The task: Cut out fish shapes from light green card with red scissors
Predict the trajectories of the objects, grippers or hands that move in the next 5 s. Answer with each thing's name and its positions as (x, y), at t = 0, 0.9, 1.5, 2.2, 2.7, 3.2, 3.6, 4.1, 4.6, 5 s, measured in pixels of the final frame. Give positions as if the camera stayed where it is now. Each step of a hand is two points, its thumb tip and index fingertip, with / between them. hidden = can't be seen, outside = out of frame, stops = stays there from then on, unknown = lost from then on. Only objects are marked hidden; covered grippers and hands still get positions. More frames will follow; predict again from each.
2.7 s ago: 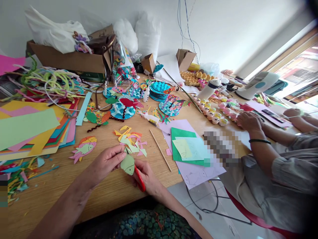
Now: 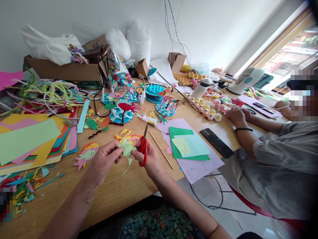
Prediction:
red-handled scissors: (144, 144) (141, 131) (137, 136) (141, 137) (144, 136) (145, 144) (144, 144) (144, 144) (187, 141) (184, 140)
light green card fish cutout: (128, 149) (124, 148) (125, 149) (86, 156) stops
thin light green card offcut: (128, 165) (128, 165) (128, 165) (128, 165) (128, 165) (130, 162) (133, 149) (133, 146) hidden hidden
left hand: (125, 148)/(123, 154) (122, 145)/(120, 152) (124, 148)/(122, 155) (88, 152)/(89, 154) (89, 151)/(92, 148) (125, 169)/(128, 168) (125, 155)/(128, 157) (125, 149)/(130, 149) (125, 149)/(129, 147) (126, 151)/(131, 149)
right hand: (131, 152)/(138, 147) (128, 136)/(136, 133) (125, 143)/(131, 137) (135, 139)/(137, 139) (138, 137)/(141, 137) (145, 146)/(147, 147) (144, 146)/(145, 148) (143, 148)/(144, 149) (184, 146)/(186, 139) (183, 148)/(185, 141)

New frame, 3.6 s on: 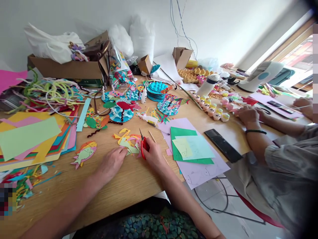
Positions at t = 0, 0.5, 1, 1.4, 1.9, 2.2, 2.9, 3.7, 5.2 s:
red-handled scissors: (143, 145) (142, 145) (188, 142) (186, 142) (184, 140) (182, 141) (184, 139) (183, 135) (136, 132)
light green card with fish outline: (184, 147) (184, 147) (184, 147) (184, 147) (181, 144) (179, 144) (180, 146) (181, 147) (92, 138)
left hand: (122, 155)/(126, 157) (122, 150)/(127, 149) (122, 150)/(126, 148) (122, 152)/(128, 150) (123, 153)/(129, 152) (123, 154)/(129, 154) (124, 154)/(129, 156) (124, 155)/(129, 155) (115, 145)/(112, 145)
right hand: (142, 147)/(143, 149) (141, 149)/(142, 150) (186, 148)/(188, 141) (185, 150)/(187, 143) (183, 148)/(185, 139) (183, 148)/(182, 142) (184, 147)/(184, 137) (183, 143)/(183, 134) (118, 142)/(128, 134)

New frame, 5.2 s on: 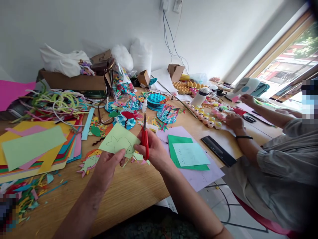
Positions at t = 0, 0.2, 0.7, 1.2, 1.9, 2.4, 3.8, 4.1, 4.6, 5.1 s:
red-handled scissors: (145, 138) (140, 143) (134, 169) (134, 168) (135, 168) (135, 169) (138, 170) stops
light green card with fish outline: (119, 141) (108, 141) (103, 141) (105, 141) (107, 142) (107, 143) (111, 144) (111, 145) (111, 146) (114, 147)
left hand: (127, 150)/(124, 151) (121, 149)/(116, 148) (120, 144)/(116, 144) (120, 144)/(118, 147) (122, 145)/(121, 149) (122, 147)/(122, 152) (125, 149)/(124, 154) (125, 150)/(124, 155) (125, 151)/(124, 154) (126, 153)/(125, 158)
right hand: (130, 147)/(138, 140) (129, 148)/(134, 148) (126, 164)/(133, 174) (124, 163)/(132, 173) (126, 163)/(131, 173) (127, 165)/(133, 175) stops

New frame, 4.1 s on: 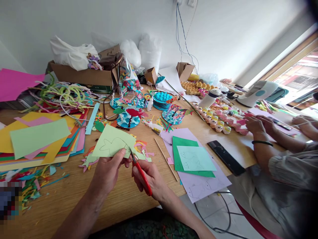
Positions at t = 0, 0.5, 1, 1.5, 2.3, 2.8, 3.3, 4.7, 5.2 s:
light green card with fish outline: (114, 143) (114, 144) (117, 145) (117, 146) (118, 146) (118, 146) (118, 147) (119, 149) (120, 151)

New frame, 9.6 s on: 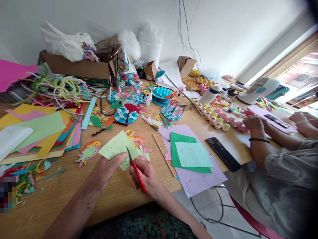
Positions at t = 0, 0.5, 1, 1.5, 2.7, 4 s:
red-handled scissors: (136, 170) (135, 171) (136, 171) (136, 171) (138, 174) (140, 178)
light green card with fish outline: (118, 148) (117, 149) (119, 151) (118, 151) (119, 154) (119, 158)
left hand: (127, 152)/(129, 148) (126, 151)/(127, 148) (127, 151)/(131, 149) (126, 151)/(129, 150) (127, 157)/(133, 151) (124, 163)/(125, 166)
right hand: (126, 167)/(137, 177) (126, 169)/(136, 178) (126, 167)/(136, 178) (126, 169)/(136, 179) (129, 172)/(137, 183) (130, 176)/(142, 184)

